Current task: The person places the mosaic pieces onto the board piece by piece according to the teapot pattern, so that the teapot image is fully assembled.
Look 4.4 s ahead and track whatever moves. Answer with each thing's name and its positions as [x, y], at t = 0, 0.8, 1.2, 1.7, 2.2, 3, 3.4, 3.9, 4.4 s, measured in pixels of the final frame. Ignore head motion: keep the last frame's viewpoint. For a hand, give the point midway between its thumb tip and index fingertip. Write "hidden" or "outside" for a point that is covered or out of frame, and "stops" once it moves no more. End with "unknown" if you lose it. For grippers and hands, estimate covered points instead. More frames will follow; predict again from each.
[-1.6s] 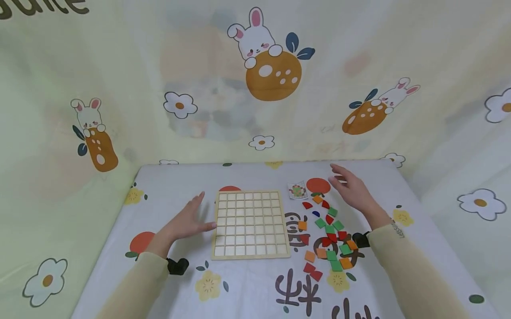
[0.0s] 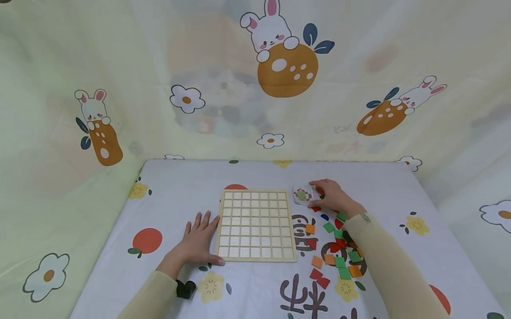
small teapot pattern card: [303, 195] [302, 209] stops
right hand: [315, 192] [314, 205] [315, 207] [314, 207] [315, 207] [332, 205] [330, 215] [331, 215] [333, 208]

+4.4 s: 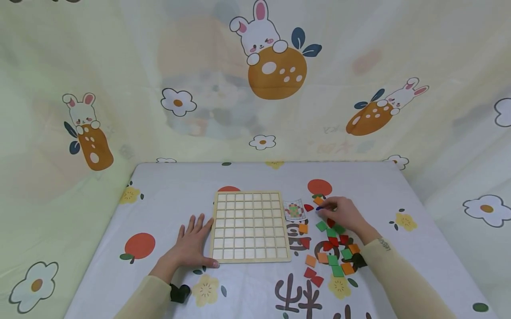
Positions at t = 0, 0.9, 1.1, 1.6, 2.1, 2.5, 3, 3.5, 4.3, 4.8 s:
blue semicircle tile: [319, 208] [277, 188] [264, 189] [252, 195] [248, 198] stops
right hand: [325, 208] [285, 189] [274, 189] [261, 193] [257, 195] [256, 197] [258, 197] [258, 197] [271, 184] [314, 188]

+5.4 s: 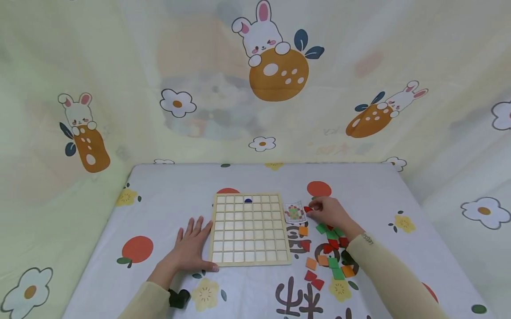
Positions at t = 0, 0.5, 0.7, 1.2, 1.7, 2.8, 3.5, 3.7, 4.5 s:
red quarter-circle tile: [308, 209] [308, 209] [309, 209] [310, 209] [311, 207] [254, 203] [240, 206] stops
right hand: [315, 208] [314, 209] [315, 209] [316, 208] [318, 206] [263, 202] [250, 204] [249, 206] [263, 196]

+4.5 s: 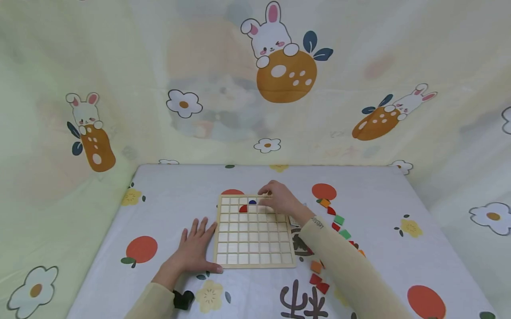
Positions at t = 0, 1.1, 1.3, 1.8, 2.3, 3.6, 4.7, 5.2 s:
orange square tile: hidden [325, 203] [325, 203] [325, 203] [325, 202] [261, 208] [253, 209] [253, 208]
right hand: [267, 198] [344, 210] [343, 210] [334, 204] [334, 203] [272, 207] [264, 208] [264, 208]

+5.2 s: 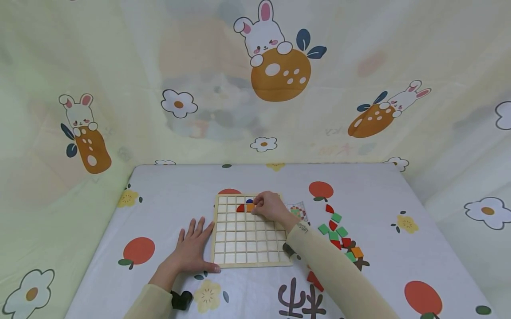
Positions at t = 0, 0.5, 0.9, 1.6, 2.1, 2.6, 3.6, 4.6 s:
right hand: [261, 207] [261, 207] [261, 207] [262, 201] [273, 194] [320, 198] [333, 207] [328, 201]

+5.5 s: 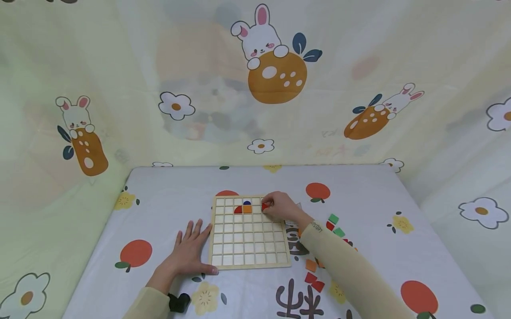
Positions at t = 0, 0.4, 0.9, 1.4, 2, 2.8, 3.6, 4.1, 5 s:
right hand: [272, 205] [267, 207] [267, 209] [267, 209] [275, 203] [322, 207] [328, 226] stops

